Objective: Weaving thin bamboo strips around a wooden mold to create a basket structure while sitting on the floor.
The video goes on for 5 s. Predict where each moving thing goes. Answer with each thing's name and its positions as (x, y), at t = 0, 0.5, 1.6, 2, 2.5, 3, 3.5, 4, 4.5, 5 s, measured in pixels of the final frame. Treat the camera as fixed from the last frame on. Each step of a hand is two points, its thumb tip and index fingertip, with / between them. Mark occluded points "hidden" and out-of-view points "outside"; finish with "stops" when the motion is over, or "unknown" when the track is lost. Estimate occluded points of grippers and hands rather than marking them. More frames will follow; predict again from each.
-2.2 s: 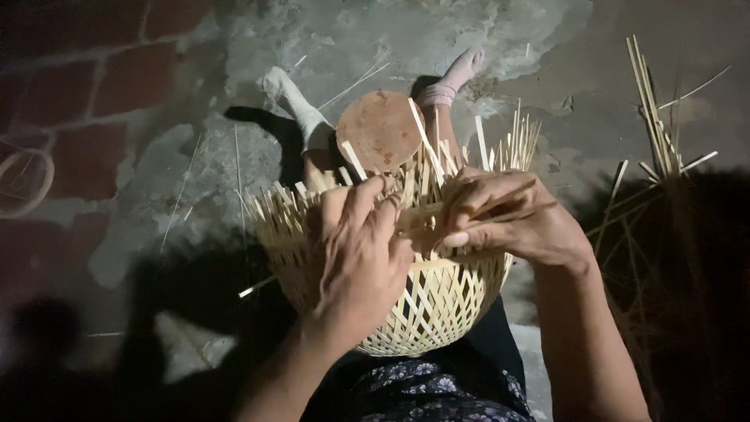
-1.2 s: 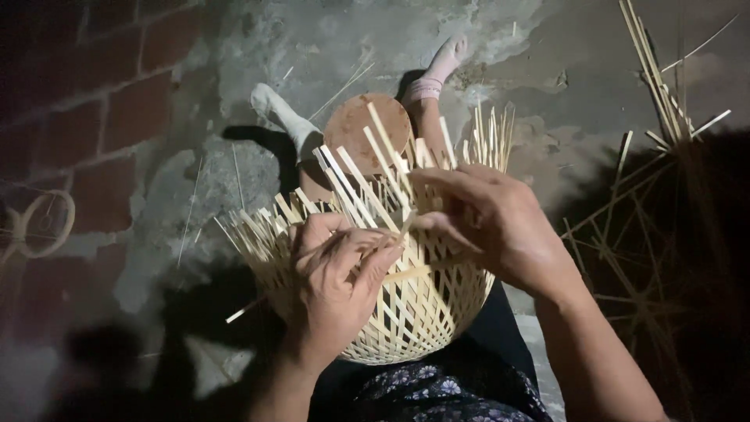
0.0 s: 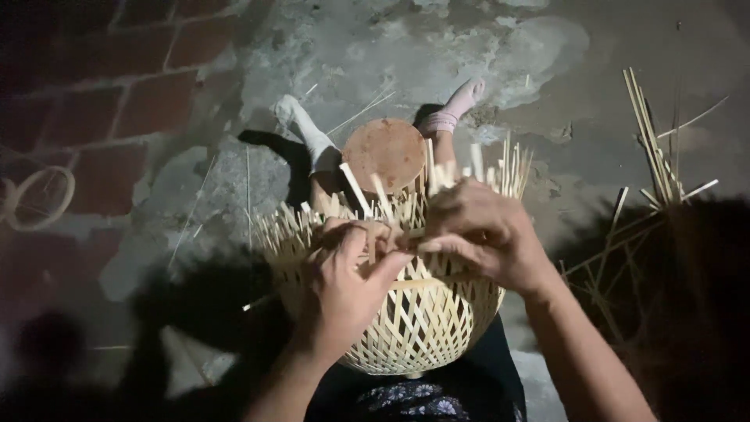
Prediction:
woven bamboo basket: (393, 277) (393, 280) (394, 277) (390, 276) (386, 272) (377, 274) (376, 274) (386, 272) (388, 273) (398, 270)
left hand: (407, 259)/(390, 246) (407, 261)/(402, 258) (390, 264)/(375, 253) (378, 261)/(361, 237) (386, 296)/(366, 283) (378, 252)/(362, 233) (391, 255)/(375, 245) (390, 263)/(373, 256) (391, 266)/(375, 256) (392, 262)/(385, 256)
right hand: (426, 245)/(427, 236) (413, 237)/(408, 222) (416, 230)/(419, 203) (412, 244)/(394, 216) (418, 222)/(414, 200) (421, 227)/(414, 211) (400, 251)/(388, 223) (426, 236)/(414, 215) (419, 241)/(408, 214) (446, 204)/(438, 179)

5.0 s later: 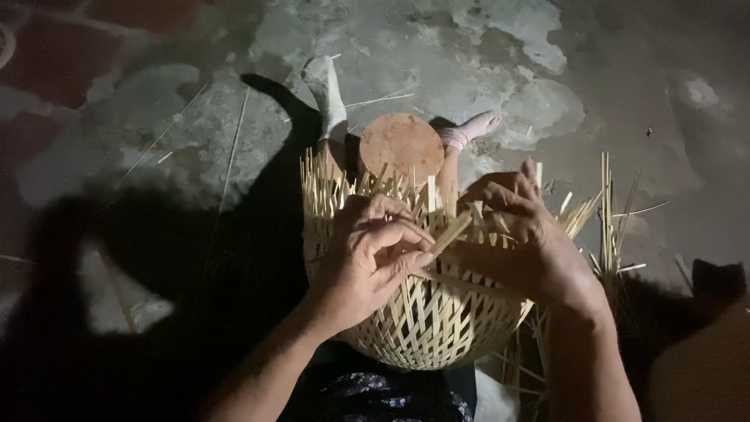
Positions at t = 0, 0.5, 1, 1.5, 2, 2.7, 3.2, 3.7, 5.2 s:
woven bamboo basket: (422, 270) (421, 271) (422, 273) (422, 274) (415, 275) (406, 272) (379, 268) (401, 278) (424, 269)
left hand: (430, 261)/(426, 253) (428, 257)/(423, 249) (437, 264)/(430, 256) (439, 267)/(440, 238) (434, 253)/(436, 242) (278, 232)/(306, 223) (256, 232)/(288, 225) (406, 273)/(406, 240) (445, 265)/(439, 253)
right hand: (488, 221)/(475, 195) (458, 257)/(460, 224) (453, 250)/(456, 227) (465, 250)/(471, 195) (462, 243)/(490, 224) (446, 234)/(460, 193) (497, 235)/(511, 228) (474, 236)/(480, 214) (444, 277)/(458, 217)

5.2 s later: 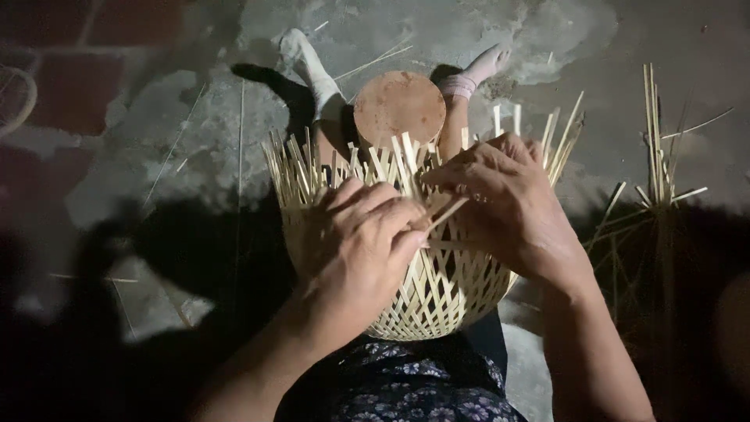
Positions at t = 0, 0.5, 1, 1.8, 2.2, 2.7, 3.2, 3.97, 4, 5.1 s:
left hand: (426, 234)/(417, 222) (417, 226)/(416, 224) (415, 239)/(419, 234) (414, 247)/(420, 241) (408, 223)/(405, 228) (416, 227)/(408, 222) (407, 229)/(398, 222) (421, 248)/(418, 237) (421, 247)/(418, 237) (426, 248)/(427, 247)
right hand: (431, 246)/(436, 179) (449, 222)/(441, 198) (422, 243)/(419, 208) (412, 237)/(411, 216) (435, 236)/(430, 219) (446, 233)/(437, 220) (425, 235)/(431, 215) (425, 219)/(421, 211) (424, 218)/(418, 205) (442, 220)/(449, 144)

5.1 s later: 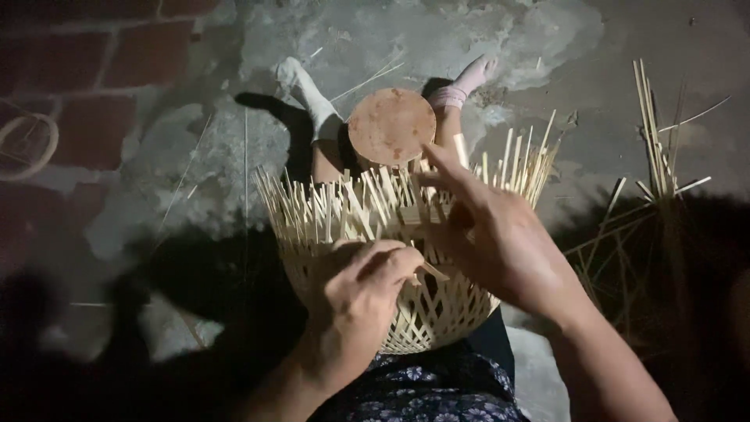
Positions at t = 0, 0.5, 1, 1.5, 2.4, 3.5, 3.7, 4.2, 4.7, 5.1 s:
left hand: (415, 253)/(414, 252) (398, 242)/(393, 237) (402, 243)/(401, 240) (398, 228)/(401, 228) (402, 230)/(400, 220) (398, 236)/(403, 203) (419, 244)/(411, 243) (417, 245)/(413, 232) stops
right hand: (426, 225)/(423, 153) (447, 247)/(444, 241) (408, 227)/(402, 201) (436, 233)/(428, 220) (442, 231)/(432, 219) (443, 237)/(438, 223) (446, 212)/(434, 209) (461, 218)/(450, 191) (460, 213)/(450, 196) (445, 197)/(438, 183)

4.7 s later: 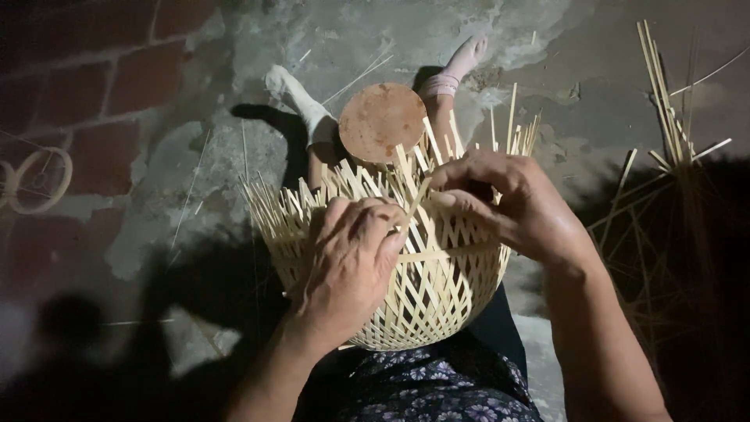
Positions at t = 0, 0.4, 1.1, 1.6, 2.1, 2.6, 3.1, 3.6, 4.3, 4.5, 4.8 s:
woven bamboo basket: (387, 252) (390, 251) (386, 253) (381, 256) (383, 260) (380, 256) (382, 261) (374, 261) (374, 261) (359, 259) (356, 258)
left hand: (405, 235)/(397, 222) (404, 237)/(396, 221) (404, 238)/(395, 226) (399, 227)/(390, 215) (404, 235)/(399, 228) (388, 215)/(382, 206) (381, 245)/(375, 242) (380, 245)/(363, 227) (344, 273)/(331, 258) (343, 263)/(334, 259) (344, 260)/(339, 257)
right hand: (444, 202)/(431, 185) (429, 186)/(421, 172) (435, 191)/(431, 162) (430, 220)/(432, 201) (405, 209)/(403, 185) (398, 229)/(405, 197) (413, 221)/(406, 203) (391, 242)/(381, 208) (421, 219)/(407, 179) (386, 224)/(375, 187) (373, 230)/(371, 197)

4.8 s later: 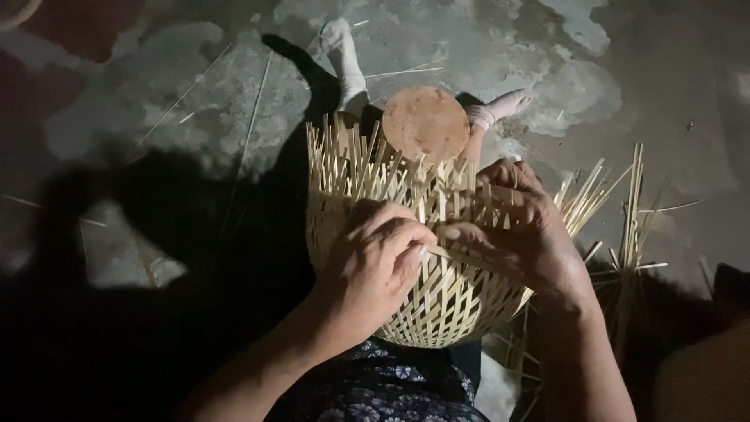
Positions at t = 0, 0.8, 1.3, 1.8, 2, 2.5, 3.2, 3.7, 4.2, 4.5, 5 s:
left hand: (422, 246)/(422, 242) (444, 231)/(441, 226) (420, 211)/(431, 204) (418, 211)/(415, 210) (423, 218)/(419, 217) (453, 220)/(451, 205) (434, 210)/(442, 197) (428, 227)/(436, 218) (426, 229)/(431, 222) (427, 227)/(432, 219) (434, 220)/(437, 209)
right hand: (451, 230)/(455, 200) (472, 239)/(472, 223) (472, 221)/(485, 180) (456, 234)/(460, 190) (444, 243)/(463, 180) (500, 230)/(500, 191) (464, 215)/(480, 188) (495, 210)/(497, 163) (483, 226)/(481, 187) (459, 235)/(478, 186) (477, 214)/(479, 165)

